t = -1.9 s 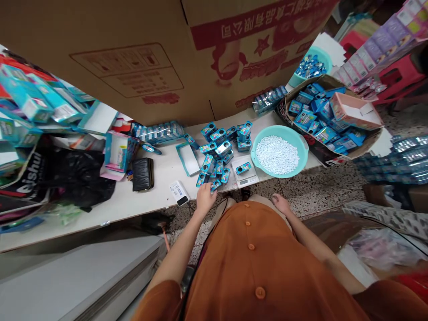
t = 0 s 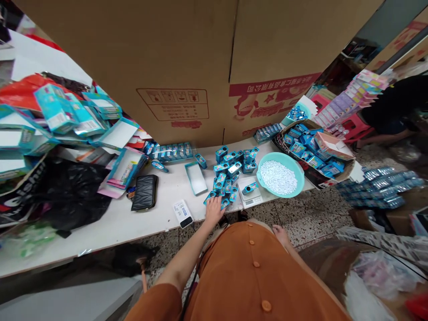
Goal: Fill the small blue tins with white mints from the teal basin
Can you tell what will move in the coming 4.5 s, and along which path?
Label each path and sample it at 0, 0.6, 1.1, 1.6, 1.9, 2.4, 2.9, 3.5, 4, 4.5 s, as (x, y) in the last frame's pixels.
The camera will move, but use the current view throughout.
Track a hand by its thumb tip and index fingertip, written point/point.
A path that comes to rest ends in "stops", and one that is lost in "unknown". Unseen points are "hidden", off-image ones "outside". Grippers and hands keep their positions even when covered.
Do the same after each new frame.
small blue tin: (249, 188) (249, 188) (249, 188) (249, 188) (250, 187) (256, 182) (274, 180) (267, 183) stops
left hand: (225, 206)/(223, 199) (219, 203)/(216, 196) (236, 199)/(233, 195) (253, 193)/(250, 181) (255, 190)/(252, 187) (264, 182)/(256, 182) (287, 183)/(275, 175) (279, 181)/(269, 177) stops
right hand: (274, 230)/(271, 229) (276, 235)/(274, 235) (283, 221)/(279, 219) (291, 187)/(285, 185) (288, 188)/(283, 187) (285, 188)/(281, 181) (286, 192)/(276, 177) (284, 173)/(283, 171) (274, 168)/(273, 168) (271, 173)/(270, 172)

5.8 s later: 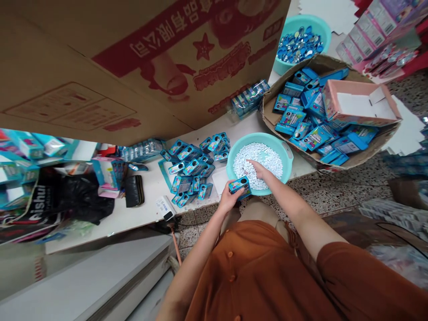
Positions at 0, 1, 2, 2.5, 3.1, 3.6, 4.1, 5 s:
small blue tin: (239, 186) (254, 170) (253, 169) (254, 168) (254, 168) (252, 165) (252, 166) (245, 169)
left hand: (244, 188)/(237, 181) (257, 177)/(253, 167) (259, 174)/(253, 164) (260, 173)/(252, 165) (260, 173)/(254, 164) (258, 171)/(253, 162) (258, 171)/(251, 163) (254, 175)/(245, 166)
right hand: (246, 160)/(244, 164) (274, 143)/(269, 153) (268, 143)/(264, 154) (268, 140)/(263, 153) (263, 141)/(260, 149) (266, 138)/(261, 149) (266, 142)/(258, 154) (283, 144)/(272, 150)

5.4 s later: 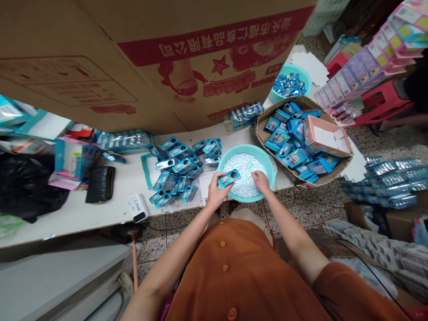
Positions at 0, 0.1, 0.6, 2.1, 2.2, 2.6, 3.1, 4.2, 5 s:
small blue tin: (229, 178) (224, 180) (208, 185) hidden (234, 180) (240, 178) (242, 177) stops
left hand: (233, 184)/(226, 176) (230, 184)/(223, 177) (213, 188)/(204, 183) unknown
right hand: (253, 174)/(252, 175) (249, 176)/(251, 175) (234, 181)/(240, 178) (255, 163)/(254, 166) (258, 163)/(256, 166) (262, 154)/(260, 158) (258, 155)/(254, 162) (258, 154)/(251, 161) (273, 153)/(266, 160)

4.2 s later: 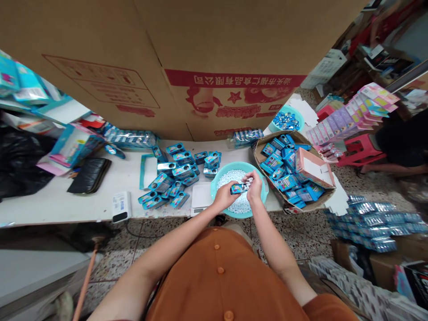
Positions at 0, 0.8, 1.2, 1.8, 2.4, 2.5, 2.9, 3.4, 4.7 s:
small blue tin: (239, 188) (239, 190) (239, 189) (242, 193) (242, 193) (241, 193) (238, 192) (221, 188) (193, 190)
left hand: (240, 194)/(240, 184) (242, 195)/(239, 185) (243, 194)/(239, 185) (241, 198)/(243, 187) (240, 198)/(243, 187) (240, 198)/(242, 188) (239, 196)/(238, 186) (222, 192)/(218, 184) (197, 204)/(189, 195)
right hand: (255, 170)/(248, 176) (268, 172)/(260, 177) (269, 180)/(263, 184) (262, 180)/(253, 182) (263, 180)/(250, 180) (265, 180)/(251, 179) (264, 182)/(255, 181) (258, 188)/(253, 189) (245, 204)/(243, 207)

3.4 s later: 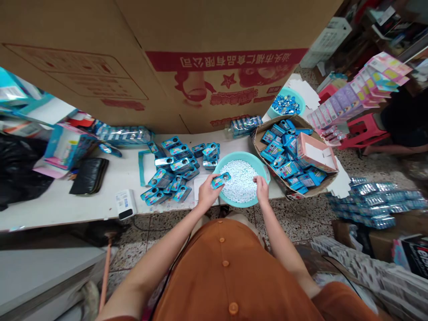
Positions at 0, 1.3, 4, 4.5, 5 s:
small blue tin: (221, 180) (196, 186) stops
left hand: (223, 184)/(218, 176) (199, 197)/(191, 189) unknown
right hand: (259, 178)/(254, 179) (247, 194)/(245, 196) unknown

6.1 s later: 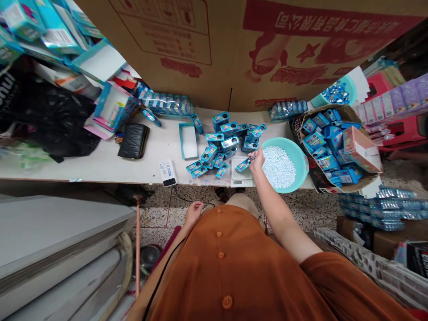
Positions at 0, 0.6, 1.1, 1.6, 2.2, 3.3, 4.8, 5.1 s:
left hand: (206, 202)/(202, 205) (204, 201)/(202, 203) (204, 200)/(202, 202) (204, 200)/(202, 202) (203, 200)/(201, 202) (203, 201)/(201, 203) (236, 160)/(238, 160) (241, 158)/(241, 161)
right hand: (263, 146)/(257, 155) (261, 146)/(256, 156) (259, 147)/(254, 156) (258, 148)/(252, 156) (258, 148)/(251, 156) (263, 150)/(255, 156) (247, 182)/(245, 181) (258, 186)/(255, 185)

